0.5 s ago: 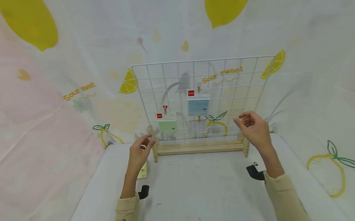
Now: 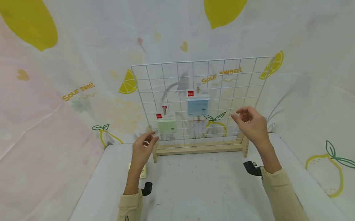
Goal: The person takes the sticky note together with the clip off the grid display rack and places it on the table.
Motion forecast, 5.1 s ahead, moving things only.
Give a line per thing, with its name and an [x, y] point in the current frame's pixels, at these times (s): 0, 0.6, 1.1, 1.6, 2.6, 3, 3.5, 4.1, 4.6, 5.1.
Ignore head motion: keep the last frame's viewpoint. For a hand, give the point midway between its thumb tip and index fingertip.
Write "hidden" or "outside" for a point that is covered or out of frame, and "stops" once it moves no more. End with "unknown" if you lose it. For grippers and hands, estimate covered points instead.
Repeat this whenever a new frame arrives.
left hand: [154, 136] [162, 133] [168, 130] [172, 126] [178, 121] [180, 117] [183, 115] [183, 114] stops
right hand: [232, 115] [227, 109] [225, 105] [223, 101] [207, 94] [203, 92] [199, 90] [197, 87] [197, 85] [195, 84]

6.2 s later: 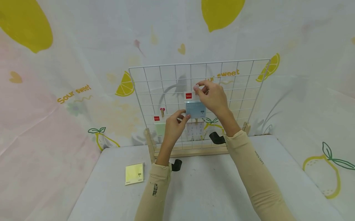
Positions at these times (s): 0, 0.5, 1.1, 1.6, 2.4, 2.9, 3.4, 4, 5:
small wooden clip with white decoration: [196, 91] [196, 91] [196, 90] [196, 90] [198, 90] [198, 88] [200, 89] [202, 90] [204, 93]
left hand: [186, 114] [187, 114] [186, 115] [186, 116] [187, 116] [186, 116] [185, 116] [183, 117] [179, 118]
right hand: [192, 86] [191, 86] [191, 87] [192, 87] [193, 87] [195, 84] [197, 84] [199, 86] [201, 91]

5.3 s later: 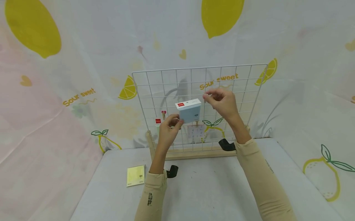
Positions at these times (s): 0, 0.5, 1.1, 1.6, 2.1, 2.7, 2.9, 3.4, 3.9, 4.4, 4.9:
blue sticky note pack: [189, 112] [187, 113] [183, 113] [181, 114] [178, 116] [176, 119] [174, 120] [170, 124] [165, 126] [163, 130] [160, 134]
small wooden clip with white decoration: [205, 97] [206, 100] [209, 104] [211, 107] [216, 111] [220, 115] [221, 117] [223, 121] [226, 125] [228, 128] [230, 130]
left hand: [179, 119] [177, 120] [173, 122] [171, 123] [168, 125] [166, 126] [165, 128] [160, 131] [156, 133] [153, 137] [150, 141]
right hand: [202, 96] [203, 98] [206, 104] [209, 106] [214, 110] [218, 114] [219, 116] [221, 120] [224, 124] [225, 127] [228, 130]

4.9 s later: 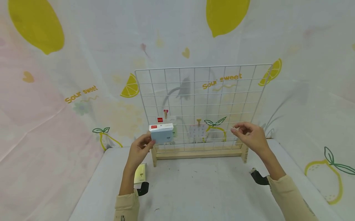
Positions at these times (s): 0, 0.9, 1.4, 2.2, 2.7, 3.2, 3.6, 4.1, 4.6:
blue sticky note pack: [161, 133] [154, 141] [150, 145] [145, 153] [142, 156] [139, 159] [138, 160] [138, 163] [137, 165]
small wooden clip with white decoration: [233, 131] [236, 138] [237, 142] [241, 149] [243, 153] [244, 156] [246, 158] [249, 162] [250, 165]
left hand: [151, 140] [144, 147] [140, 151] [133, 158] [131, 161] [128, 164] [127, 166] [126, 168] [125, 170]
right hand: [231, 130] [234, 137] [235, 142] [240, 149] [241, 152] [243, 155] [244, 157] [246, 161] [248, 163]

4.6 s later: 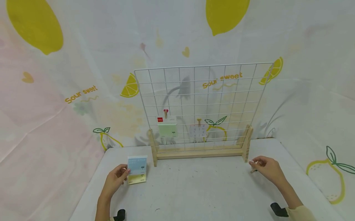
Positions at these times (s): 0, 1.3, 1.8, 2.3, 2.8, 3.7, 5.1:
blue sticky note pack: [137, 165] [136, 169] [135, 170] stops
small wooden clip with white decoration: [251, 165] [254, 169] [254, 171] [254, 172] stops
left hand: [126, 170] [125, 174] [124, 176] [124, 178] [124, 180] [123, 180] [123, 168]
right hand: [249, 163] [253, 169] [253, 170] [253, 172] [253, 173] [255, 171] [245, 158]

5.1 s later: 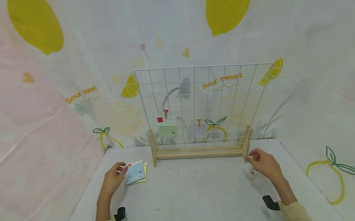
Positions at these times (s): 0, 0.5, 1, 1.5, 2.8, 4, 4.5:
left hand: [122, 168] [123, 165] [123, 163] [126, 160] [133, 155] [137, 149] [138, 148]
right hand: [245, 158] [240, 153] [236, 148] [233, 145] [223, 136] [215, 130] [211, 129]

